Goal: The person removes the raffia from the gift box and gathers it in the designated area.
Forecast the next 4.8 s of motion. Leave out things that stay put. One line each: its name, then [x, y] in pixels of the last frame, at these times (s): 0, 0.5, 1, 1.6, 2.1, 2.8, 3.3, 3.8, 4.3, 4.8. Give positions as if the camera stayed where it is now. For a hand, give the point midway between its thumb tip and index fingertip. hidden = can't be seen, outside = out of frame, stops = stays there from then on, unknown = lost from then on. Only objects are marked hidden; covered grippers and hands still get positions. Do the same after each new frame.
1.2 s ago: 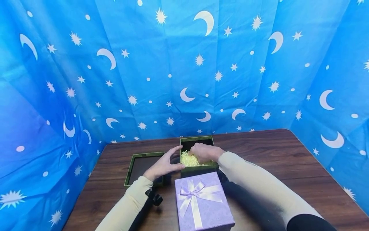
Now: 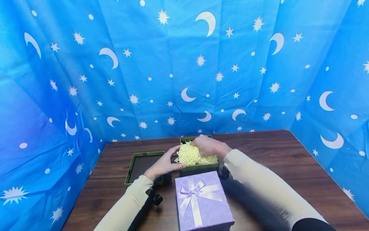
bunch of yellow shredded raffia: [193, 156] [193, 154] [194, 153] [196, 151] [199, 148] [204, 146] [206, 145] [209, 146] [213, 146] [217, 146]
right hand: [202, 151] [202, 149] [204, 146] [202, 140] [204, 139] [210, 136] [212, 135] [211, 137] [217, 137] [219, 138]

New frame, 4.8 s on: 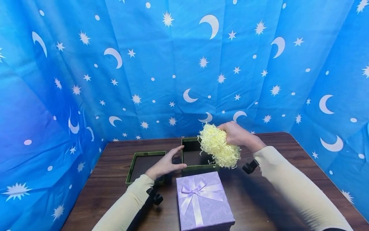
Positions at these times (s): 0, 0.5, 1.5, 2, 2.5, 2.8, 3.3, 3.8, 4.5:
bunch of yellow shredded raffia: [219, 147] [226, 149] [238, 152] [242, 156] [245, 160] [246, 162] [249, 165] [250, 168] [251, 170]
right hand: [220, 139] [227, 141] [243, 142] [244, 146] [248, 149] [249, 151] [253, 154] [253, 158] [254, 159]

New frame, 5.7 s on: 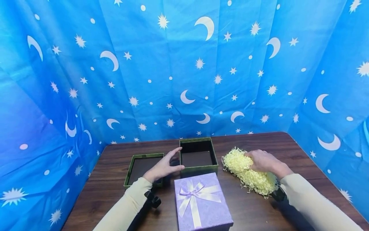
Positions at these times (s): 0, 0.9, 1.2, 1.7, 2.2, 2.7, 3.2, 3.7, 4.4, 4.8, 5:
left hand: [186, 156] [186, 157] [186, 156] [181, 157] [178, 166] [174, 173] [176, 181] [180, 186] [178, 192] [179, 196] [180, 197]
right hand: [249, 161] [244, 158] [242, 154] [240, 153] [235, 159] [235, 166] [231, 174] [227, 178] [227, 184] [226, 187] [224, 190]

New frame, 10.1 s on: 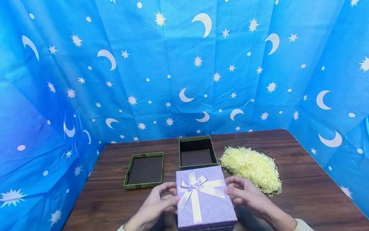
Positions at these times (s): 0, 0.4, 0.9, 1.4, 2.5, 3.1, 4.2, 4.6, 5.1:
purple gift box lid with ribbon bow: [205, 195] [204, 190] [203, 178] [202, 168] [197, 157] [197, 154] [197, 164] stops
left hand: [182, 191] [181, 186] [181, 174] [180, 165] [177, 155] [177, 158] [176, 167] stops
right hand: [226, 186] [225, 182] [224, 170] [223, 160] [222, 152] [222, 151] [225, 164] [226, 165] [232, 149]

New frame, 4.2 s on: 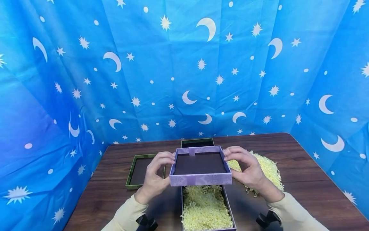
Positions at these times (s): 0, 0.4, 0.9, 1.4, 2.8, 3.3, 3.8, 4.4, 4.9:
purple gift box lid with ribbon bow: [200, 165] [201, 167] [200, 167] [201, 169] [203, 169] [203, 170] [200, 172] [188, 174] [178, 178]
left hand: [179, 168] [179, 169] [179, 169] [179, 170] [176, 162] [180, 167] [179, 168] [168, 170] [159, 174]
right hand: [228, 166] [229, 167] [234, 151] [230, 153] [227, 163] [227, 164] [224, 166] [212, 168] [203, 172]

